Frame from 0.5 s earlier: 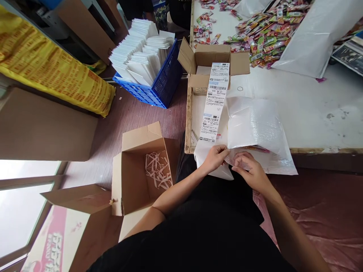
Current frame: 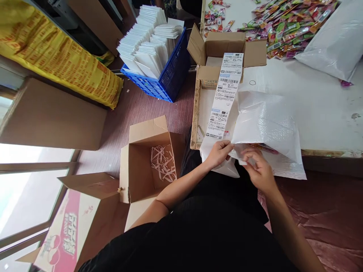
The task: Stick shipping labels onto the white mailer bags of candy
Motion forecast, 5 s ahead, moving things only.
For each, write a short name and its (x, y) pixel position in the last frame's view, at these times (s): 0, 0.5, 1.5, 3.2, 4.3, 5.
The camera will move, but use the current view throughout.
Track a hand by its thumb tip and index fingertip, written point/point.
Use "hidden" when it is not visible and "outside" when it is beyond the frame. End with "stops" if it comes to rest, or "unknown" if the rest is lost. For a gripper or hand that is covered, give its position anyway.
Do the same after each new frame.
long strip of shipping labels: (225, 97) (225, 97) (225, 97) (222, 99) (209, 104) (217, 106)
printed shipping label: (217, 123) (217, 123) (217, 123) (216, 126) (204, 126) (212, 143)
thin adhesive backing strip: hidden (321, 180) hidden (223, 182) (139, 176) hidden
left hand: (237, 144)/(229, 152) (231, 151)/(240, 141) (235, 148)/(243, 150) (215, 114)/(204, 102) (160, 141)/(156, 135) (215, 126)/(223, 131)
right hand: (243, 160)/(244, 163) (345, 172)/(344, 175) (296, 161)/(282, 153) (241, 155)/(241, 165) (212, 119)/(217, 111) (219, 143)/(214, 142)

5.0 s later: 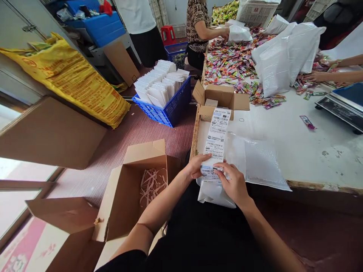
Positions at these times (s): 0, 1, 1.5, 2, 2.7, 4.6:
long strip of shipping labels: (217, 140) (210, 137) (212, 137) (216, 138) (217, 131) (215, 129)
printed shipping label: (212, 169) (247, 160) hidden hidden hidden hidden
printed shipping label: (215, 144) (205, 148) (209, 150) (213, 151) (212, 159) (290, 173)
left hand: (214, 154)/(220, 159) (206, 151)/(211, 153) (210, 154)/(211, 155) (212, 161)/(213, 155) (213, 145)/(219, 151) (209, 151)/(212, 152)
right hand: (217, 169)/(213, 168) (252, 157)/(269, 149) unknown

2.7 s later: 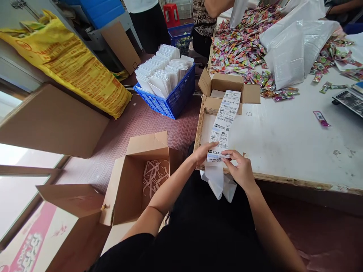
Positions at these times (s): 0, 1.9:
printed shipping label: (217, 154) (300, 172)
left hand: (217, 140)/(224, 146) (213, 145)/(216, 147)
right hand: (224, 158)/(222, 154) (303, 165)/(296, 164)

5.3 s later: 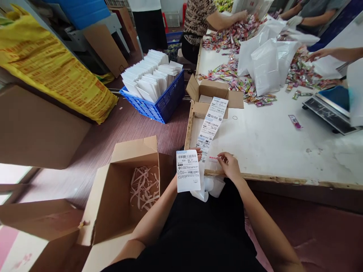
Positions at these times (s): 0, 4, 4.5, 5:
white bubble mailer bag: hidden (264, 169) (263, 174) (254, 169)
printed shipping label: (188, 170) hidden (227, 191) (213, 188)
thin adhesive backing strip: hidden hidden (265, 207) outside
right hand: (219, 157)/(218, 157) (253, 200)/(252, 202) (267, 210)/(260, 210) (298, 203)/(299, 194)

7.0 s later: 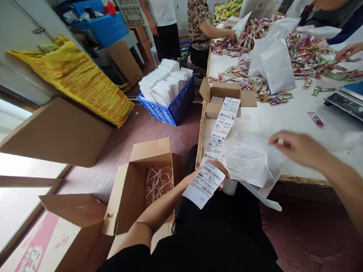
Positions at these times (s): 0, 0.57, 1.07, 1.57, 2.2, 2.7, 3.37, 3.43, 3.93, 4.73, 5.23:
white bubble mailer bag: (252, 159) (248, 166) (239, 165) (239, 165) (239, 165) (246, 163) (263, 160) (262, 159) (263, 157) (270, 153) (262, 158)
printed shipping label: (204, 184) (200, 188) (186, 189) (178, 190) (167, 190) (192, 168) (193, 160) (195, 158) (225, 174) (241, 161) (267, 162)
thin adhesive backing strip: (264, 198) (299, 182) (245, 148) (105, 159) hidden hidden hidden hidden hidden hidden hidden
left hand: (227, 189)/(227, 181) (221, 189)/(217, 185) (206, 186)/(207, 157) unknown
right hand: (268, 143)/(268, 142) (253, 174)/(257, 172) (260, 142)/(252, 143) (110, 159)/(109, 160) (256, 164)/(248, 149) (258, 196)/(249, 183) (283, 180)/(281, 192) (281, 180)/(279, 190) (274, 187)/(277, 192) (252, 166)/(252, 170) (262, 156)/(274, 166)

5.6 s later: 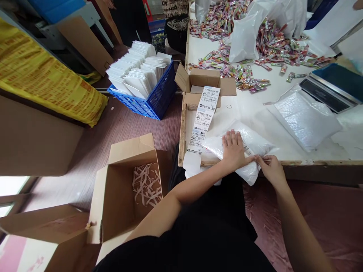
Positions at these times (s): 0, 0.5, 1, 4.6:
white bubble mailer bag: (243, 148) (253, 163) (158, 153) hidden
white bubble mailer bag: (305, 119) (305, 119) (305, 119) (260, 143)
printed shipping label: (245, 152) (247, 157) (162, 157) hidden
left hand: (255, 157)/(237, 133) (248, 180)/(229, 149) (145, 157)/(149, 154) (240, 139)/(237, 126)
right hand: (254, 156)/(263, 160) (270, 157)/(262, 152) (251, 123)/(253, 122) unknown

